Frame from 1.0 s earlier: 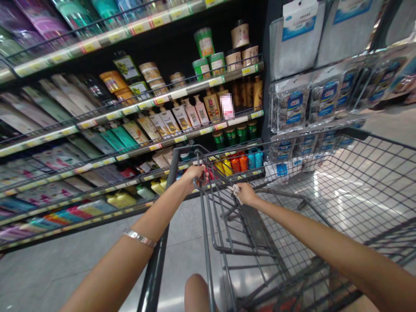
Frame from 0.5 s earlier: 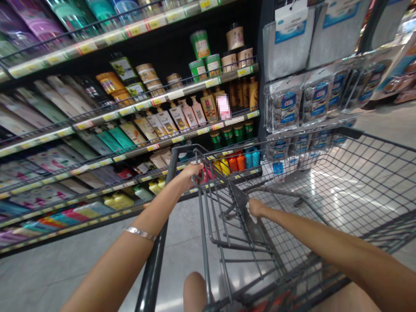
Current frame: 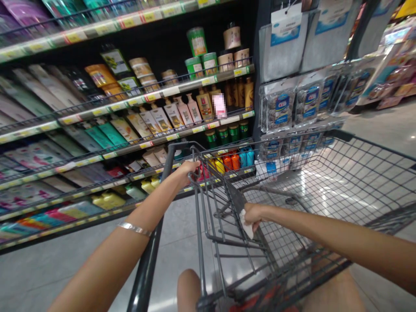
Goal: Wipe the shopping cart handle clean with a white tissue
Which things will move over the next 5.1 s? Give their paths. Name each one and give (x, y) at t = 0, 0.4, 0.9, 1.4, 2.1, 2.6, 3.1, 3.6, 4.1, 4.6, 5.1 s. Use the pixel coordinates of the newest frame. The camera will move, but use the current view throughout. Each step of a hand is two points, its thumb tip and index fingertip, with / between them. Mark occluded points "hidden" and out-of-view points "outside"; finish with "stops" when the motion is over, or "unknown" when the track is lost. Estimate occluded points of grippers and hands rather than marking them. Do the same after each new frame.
white tissue: (246, 223) (244, 222) (240, 220) (235, 219) (222, 219) (233, 227) (214, 211) (225, 216) (226, 212) (220, 208) (204, 198)
gray wire shopping cart: (280, 218) (280, 218) (278, 218) (274, 217) (258, 217) (256, 219) stops
left hand: (200, 163)/(204, 168) (201, 163)/(204, 168) (204, 164)/(204, 169) (199, 166)/(198, 169) (184, 169)/(178, 174) (183, 173)/(178, 179) stops
right hand: (247, 227)/(242, 224) (245, 229)/(240, 225) (243, 223)/(239, 225) (237, 221)/(232, 220) (226, 225)/(223, 227) (230, 229)/(229, 230) (215, 212)/(213, 211) (229, 219)/(225, 218) (227, 216)/(223, 217) (220, 210)/(217, 208) (202, 202)/(199, 198)

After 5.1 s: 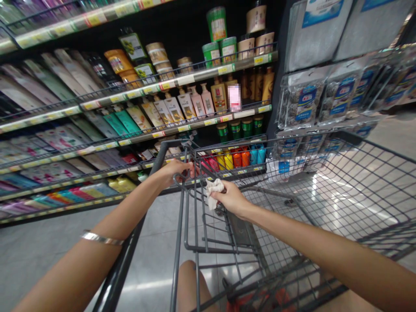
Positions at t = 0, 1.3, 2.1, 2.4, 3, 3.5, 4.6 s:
white tissue: (214, 192) (223, 207) (208, 187) (218, 191) (226, 194) (208, 179) (223, 193)
right hand: (211, 196)/(208, 191) (225, 208)/(221, 207) (213, 191)/(204, 189) (222, 193)/(216, 185) (227, 202)/(222, 197) (209, 181)/(201, 177) (226, 193)/(220, 196)

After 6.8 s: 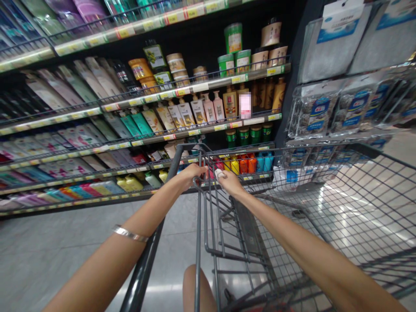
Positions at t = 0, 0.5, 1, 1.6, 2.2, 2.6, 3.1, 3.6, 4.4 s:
white tissue: (219, 174) (209, 168) (224, 179) (229, 183) (213, 163) (219, 172) (229, 182) (231, 186) (234, 198)
gray wire shopping cart: (286, 227) (285, 224) (284, 222) (281, 221) (281, 220) (280, 219) (279, 218) (283, 222) (288, 227)
right hand: (220, 178)/(217, 180) (214, 169)/(206, 165) (228, 182)/(220, 181) (232, 185)/(226, 185) (216, 166)/(209, 165) (220, 176)/(220, 179) (231, 185)/(228, 189) (236, 189)/(232, 191) (239, 201)/(233, 204)

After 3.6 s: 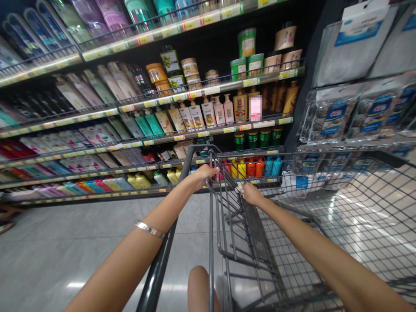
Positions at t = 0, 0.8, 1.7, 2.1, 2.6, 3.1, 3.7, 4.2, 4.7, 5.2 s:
white tissue: (240, 189) (243, 200) (234, 191) (240, 203) (249, 216) (235, 197) (235, 205) (242, 215) (252, 228) (252, 232)
gray wire shopping cart: (296, 229) (302, 235) stops
right hand: (245, 192)/(241, 193) (249, 204)/(242, 207) (236, 197)/(228, 187) (245, 205)/(239, 206) (256, 219)/(250, 220) (238, 203)/(235, 202) (234, 208)/(234, 208) (244, 218)/(241, 215) (257, 232)/(251, 228) (251, 238)/(251, 234)

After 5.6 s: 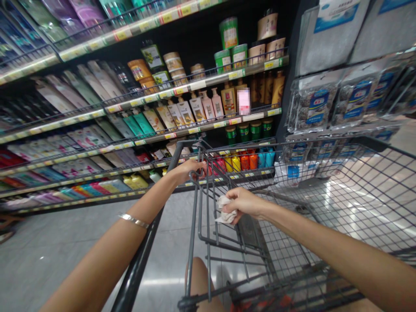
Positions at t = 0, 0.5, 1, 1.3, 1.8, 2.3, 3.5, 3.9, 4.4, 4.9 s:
white tissue: (226, 211) (225, 225) (240, 237) (243, 239) (247, 242) (246, 235) (227, 224) (230, 236) (236, 244) (247, 246)
right hand: (223, 214)/(224, 209) (223, 225)/(227, 218) (241, 232)/(237, 230) (243, 236)/(239, 232) (248, 233)/(238, 230) (249, 239)/(246, 234) (221, 226)/(225, 218) (225, 245)/(232, 232) (239, 252)/(238, 246) (252, 257)/(249, 247)

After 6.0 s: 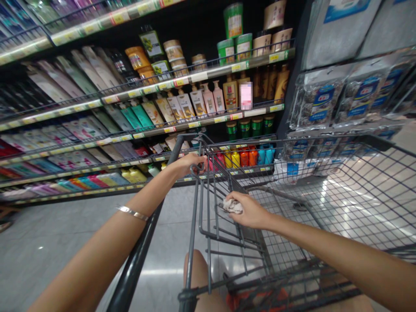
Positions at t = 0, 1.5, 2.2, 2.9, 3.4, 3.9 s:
white tissue: (233, 205) (242, 224) (224, 209) (229, 230) (241, 231) (220, 172)
right hand: (233, 214)/(227, 207) (242, 227)/(240, 222) (222, 216)/(220, 203) (230, 239)/(227, 236) (255, 238)/(247, 235) (224, 181)/(218, 171)

